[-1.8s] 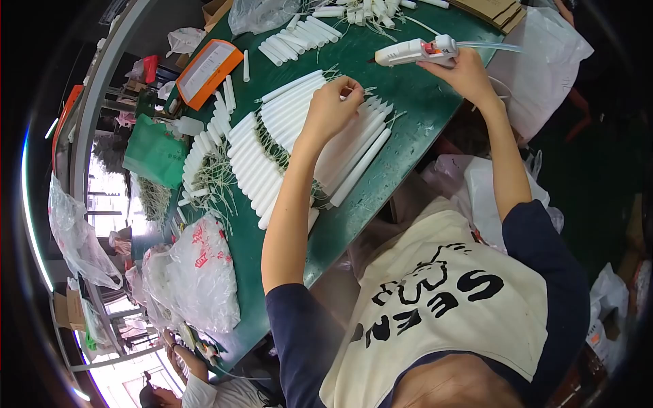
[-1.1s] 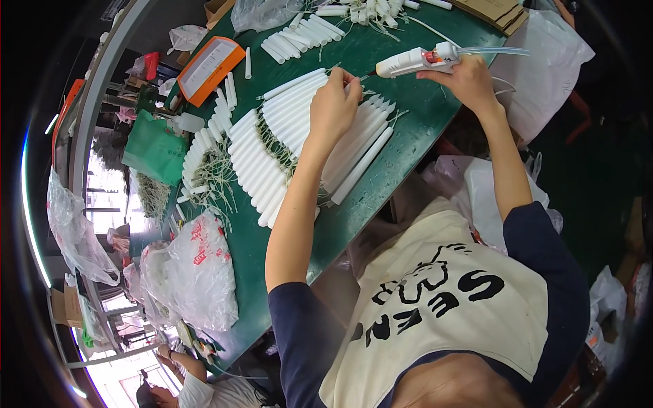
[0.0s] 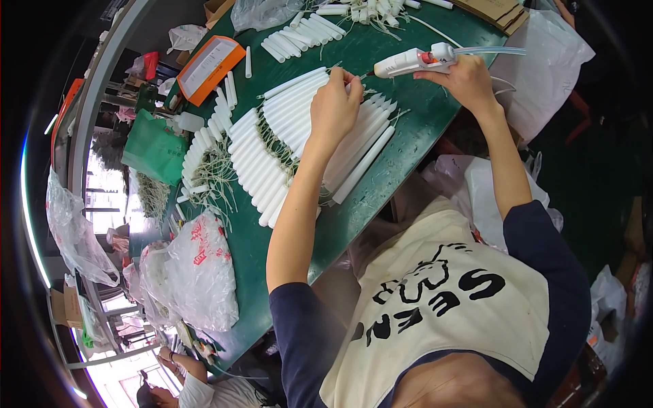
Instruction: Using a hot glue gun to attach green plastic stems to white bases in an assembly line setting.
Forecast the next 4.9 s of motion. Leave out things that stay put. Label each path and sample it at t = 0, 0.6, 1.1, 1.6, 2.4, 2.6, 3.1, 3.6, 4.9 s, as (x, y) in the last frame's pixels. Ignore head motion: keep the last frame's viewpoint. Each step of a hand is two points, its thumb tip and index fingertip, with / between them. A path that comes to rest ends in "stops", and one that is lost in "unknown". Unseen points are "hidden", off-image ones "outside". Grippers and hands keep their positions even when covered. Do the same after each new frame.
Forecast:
white hot glue gun: (416, 61) (415, 62) (415, 63) (415, 63) (418, 62) (420, 57) (407, 37) stops
white candle tube with wires: (347, 87) (349, 89) (349, 90) (349, 90) (345, 86) (344, 87) (344, 88) (314, 148) hidden
right hand: (416, 78)/(445, 68) (416, 77)/(440, 65) (416, 76)/(439, 65) (416, 78)/(438, 62) (421, 77)/(443, 66) (419, 73)/(433, 62) (407, 50)/(420, 46) (443, 56)/(466, 63) (232, 218)/(229, 220)

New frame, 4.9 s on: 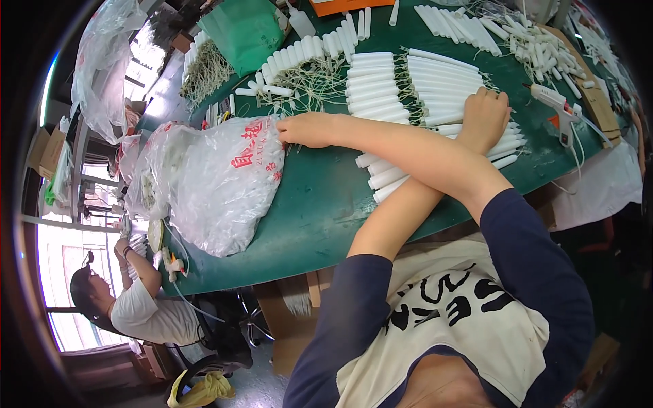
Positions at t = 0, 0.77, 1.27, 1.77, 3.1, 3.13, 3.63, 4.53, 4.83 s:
white candle tube with wires: hidden (452, 127) (441, 116) (433, 114) (484, 105) (483, 105) (492, 104) (493, 113) (493, 107)
small translucent flame-shaped cap: hidden hidden (480, 68) (520, 101) (516, 108) (516, 108) (510, 106) (508, 111) (507, 105)
right hand: (294, 139)/(288, 139) (301, 131)/(299, 129) (484, 74)/(481, 62) (523, 106)/(528, 102) (514, 111)/(515, 100) (514, 111)/(515, 100) (518, 111)/(519, 104) (512, 113)/(512, 110) (515, 108)/(514, 99)

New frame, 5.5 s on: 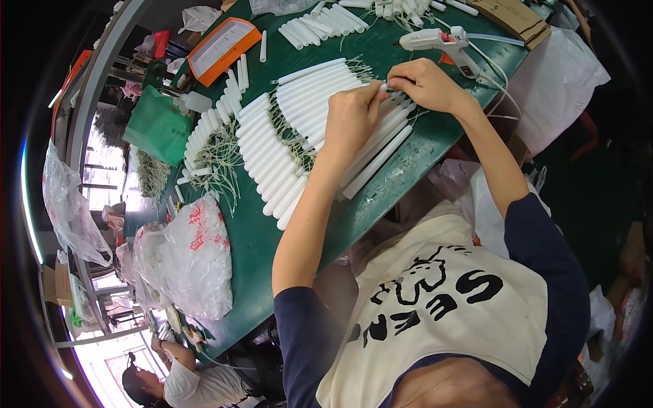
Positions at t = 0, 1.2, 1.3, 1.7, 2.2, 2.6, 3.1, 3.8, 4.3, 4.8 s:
white hot glue gun: (436, 41) (435, 41) (435, 41) (432, 43) (432, 43) (432, 43) (435, 44) (439, 53) (432, 61) (430, 61)
left hand: (386, 93)/(382, 90) (373, 87)/(370, 82) (375, 87)/(371, 83) (377, 86)/(371, 82) (376, 88)/(371, 85) (376, 87)/(371, 82) (375, 82)/(369, 83) (374, 81)/(371, 84) stops
right hand: (391, 82)/(394, 79) (462, 49)/(481, 51) (453, 51)/(475, 47) (439, 57)/(453, 48) (441, 58)/(452, 47) (441, 58)/(452, 47) (438, 57)/(452, 51) (441, 65)/(448, 52) (430, 77)/(455, 66) (430, 78)/(457, 67)

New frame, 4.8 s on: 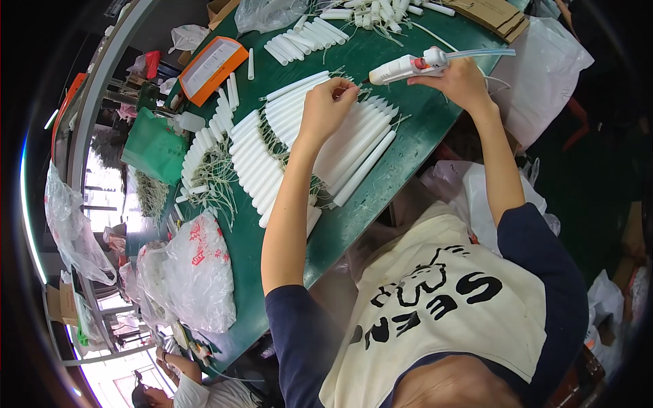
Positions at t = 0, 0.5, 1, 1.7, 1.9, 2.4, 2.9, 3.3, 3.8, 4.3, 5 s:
white hot glue gun: (409, 66) (407, 68) (407, 69) (408, 68) (410, 67) (414, 60) (417, 40) stops
white candle tube with wires: (337, 97) (339, 99) (339, 99) (340, 99) (341, 99) (340, 98) (338, 101) (340, 102) (333, 122) (327, 140) (318, 145)
left hand: (355, 88)/(352, 90) (356, 90)/(353, 91) (357, 91)/(353, 93) (357, 92)/(353, 93) (358, 93)/(356, 95) (356, 90)/(354, 91) (357, 92)/(355, 94) (358, 91)/(355, 91) (368, 90)/(366, 90) (371, 90)/(369, 90) (375, 93)/(371, 93)
right hand: (411, 83)/(436, 70) (409, 84)/(432, 68) (410, 84)/(430, 65) (411, 85)/(427, 60) (410, 81)/(431, 62) (413, 77)/(431, 66) (414, 53)/(428, 52) (442, 51)/(464, 55) (240, 194)/(244, 187) (233, 208)/(230, 210) (216, 204)/(211, 204)

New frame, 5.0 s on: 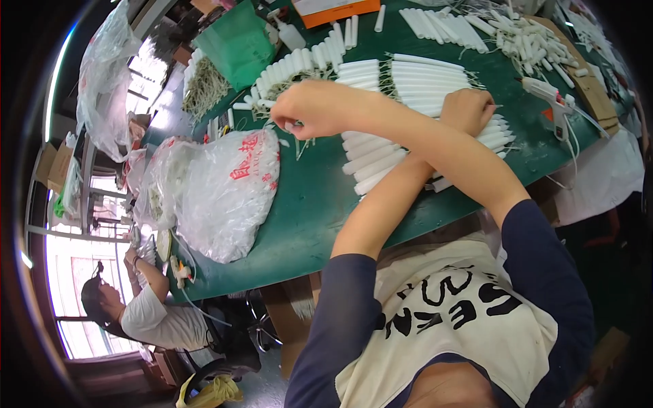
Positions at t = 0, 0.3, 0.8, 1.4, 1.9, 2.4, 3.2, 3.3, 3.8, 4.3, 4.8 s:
white candle tube with wires: (425, 123) (422, 123) (410, 122) (468, 102) (468, 104) (476, 100) (473, 107) (475, 105) (477, 100) (478, 105) (481, 100)
small translucent flame-shaped cap: (273, 124) (482, 59) (511, 98) (502, 100) (500, 105) (495, 100) (484, 106) (485, 103) (486, 99) stops
left hand: (495, 110)/(490, 108) (489, 96)/(486, 92) (484, 99)/(482, 97) (485, 100)/(481, 95) (481, 104)/(478, 96) (479, 107)/(479, 97) (479, 109)/(481, 100) (479, 108)/(481, 98) (479, 103)/(480, 93) (484, 109)/(486, 101) (483, 105)/(482, 96)
right hand: (300, 124)/(294, 121) (476, 65)/(479, 55) (513, 101)/(516, 95) (506, 102)/(509, 96) (501, 108)/(501, 99) (498, 102)/(501, 96) (488, 100)/(489, 102) (488, 98)/(488, 102) (493, 101)/(493, 92) (488, 99)/(488, 105) (497, 97)/(499, 101)

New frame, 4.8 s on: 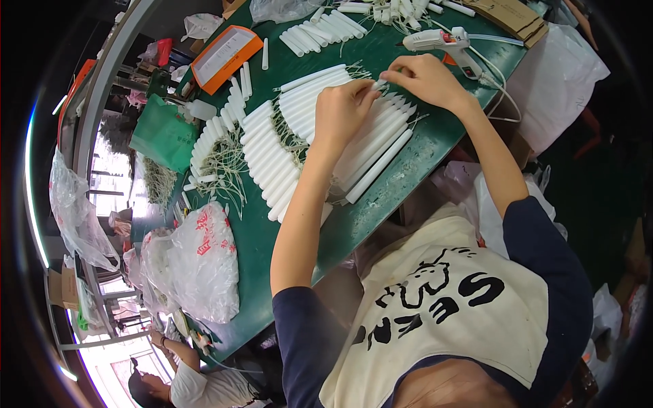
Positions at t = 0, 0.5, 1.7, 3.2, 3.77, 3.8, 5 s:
white hot glue gun: (438, 41) (439, 41) (435, 52) (424, 61) (425, 61) (425, 61) (429, 42)
left hand: (375, 93)/(372, 84) (370, 92)/(366, 87) (369, 80)/(364, 84) unknown
right hand: (386, 77)/(395, 78) (462, 52)/(475, 54) (438, 66)/(450, 57) (422, 77)/(446, 65) (423, 77)/(445, 64) (424, 76)/(446, 63) (426, 54)/(440, 55)

